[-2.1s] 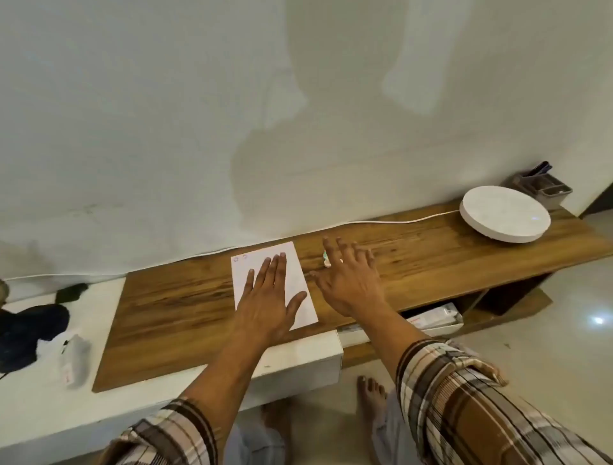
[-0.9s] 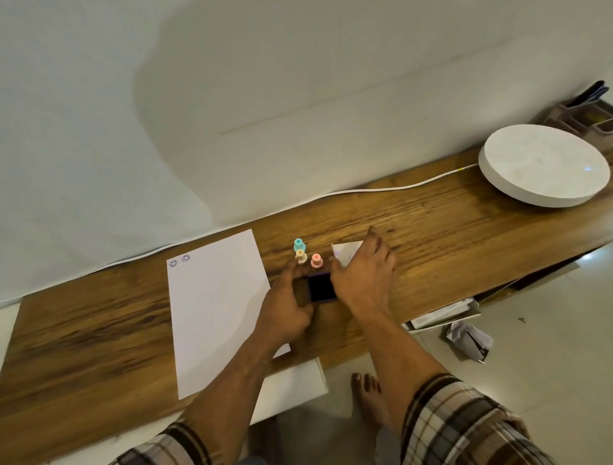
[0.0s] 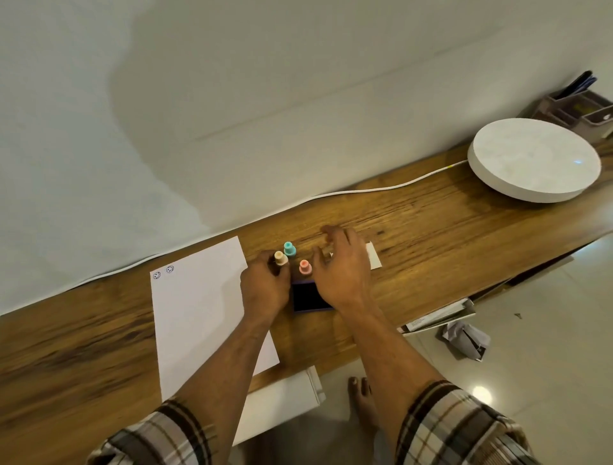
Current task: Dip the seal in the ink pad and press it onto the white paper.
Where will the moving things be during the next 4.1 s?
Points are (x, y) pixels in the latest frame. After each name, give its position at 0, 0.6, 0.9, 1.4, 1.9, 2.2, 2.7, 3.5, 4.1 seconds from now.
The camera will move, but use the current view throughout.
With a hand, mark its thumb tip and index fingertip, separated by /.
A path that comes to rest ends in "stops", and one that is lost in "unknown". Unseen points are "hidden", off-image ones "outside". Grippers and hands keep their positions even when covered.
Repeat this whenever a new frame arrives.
small cream-yellow seal stamp: (280, 257) (300, 254) (296, 257) (309, 260) (311, 290) (311, 291) (310, 292) (303, 271) (191, 284)
small cream stamp cap: (282, 262) (293, 259) (288, 261) (271, 280) (273, 282) (275, 281) (277, 283) (230, 282) (183, 328)
left hand: (289, 260)/(276, 251) (295, 266)/(287, 249) (292, 268)/(283, 251) (277, 283)/(271, 276) (279, 287)/(272, 280) (280, 287)/(274, 279) (281, 288)/(274, 279) (238, 290)/(231, 279) (198, 333)/(189, 322)
right hand: (310, 250)/(319, 231) (299, 252)/(302, 249) (297, 257)/(296, 254) (313, 266)/(314, 252) (314, 292)/(310, 276) (315, 297)/(307, 272) (315, 300)/(307, 276) (299, 274)/(304, 261) (199, 286)/(198, 270)

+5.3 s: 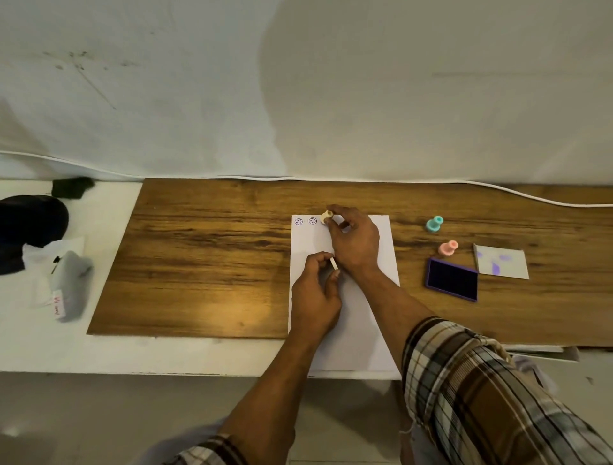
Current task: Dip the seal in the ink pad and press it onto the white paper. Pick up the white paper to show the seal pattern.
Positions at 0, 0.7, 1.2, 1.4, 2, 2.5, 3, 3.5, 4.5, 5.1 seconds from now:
small cream-yellow seal stamp: (328, 217) (326, 217) (325, 219) (346, 203) (416, 254) (406, 250) (400, 255) (411, 237) (418, 238) (418, 238)
small cream stamp cap: (333, 264) (333, 262) (331, 261) (331, 263) (372, 254) (388, 250) (390, 255) (404, 237) (417, 243) (417, 243)
left hand: (340, 272)/(333, 256) (338, 269)/(329, 255) (336, 268)/(329, 254) (338, 271)/(331, 255) (377, 265)/(369, 247) (388, 259)/(381, 243) (390, 261)/(383, 248) (390, 254)/(377, 233) (395, 276)/(385, 247) (430, 298)/(428, 261)
right hand: (328, 220)/(330, 208) (330, 220)/(327, 207) (329, 220)/(325, 205) (350, 205)/(349, 196) (419, 261)/(425, 245) (410, 257)/(412, 239) (406, 263)/(403, 247) (418, 246)/(421, 227) (482, 234)/(506, 220) (481, 256)/(542, 243)

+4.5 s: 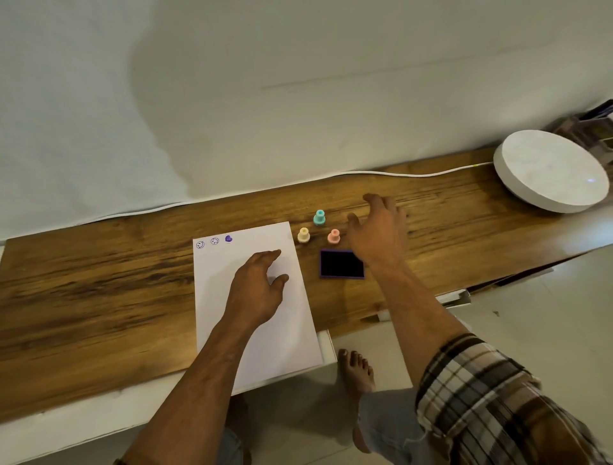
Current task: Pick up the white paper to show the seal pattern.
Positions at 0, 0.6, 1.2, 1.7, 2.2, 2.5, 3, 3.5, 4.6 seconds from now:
ink-stained white ink pad lid: hidden (380, 239) (352, 266) stops
left hand: (288, 276)/(276, 250) (325, 286)/(317, 253) (324, 294)/(310, 244) (326, 292)/(307, 238) (327, 290)/(306, 236) (326, 291)/(306, 236) (324, 287)/(308, 235) (249, 276)/(221, 250) (219, 277)/(208, 274)
right hand: (352, 218)/(370, 202) (360, 237)/(405, 214) (331, 266)/(377, 236) (327, 264)/(373, 236) (325, 264)/(366, 235) (328, 264)/(369, 235) (327, 263)/(368, 239) (265, 285)/(274, 261) (257, 293)/(268, 266)

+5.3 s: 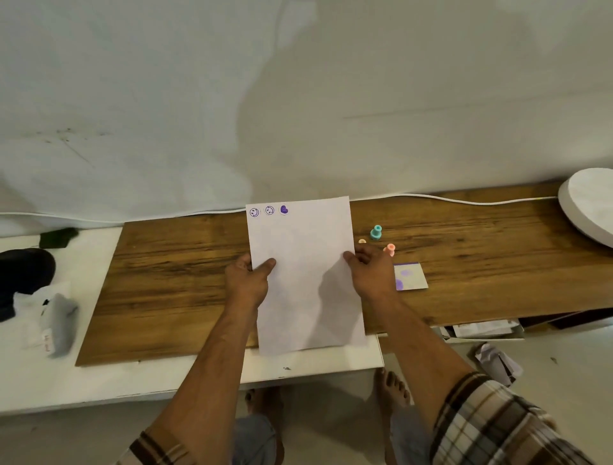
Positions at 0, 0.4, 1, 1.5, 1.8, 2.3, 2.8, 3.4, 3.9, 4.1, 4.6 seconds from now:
white paper sheet: (306, 274) (312, 218) hidden hidden hidden hidden (345, 58) (316, 231) (304, 252) (302, 270) (301, 280)
left hand: (273, 263)/(268, 253) (257, 192)/(250, 185) unknown
right hand: (347, 252)/(353, 247) (378, 188)/(382, 182) unknown

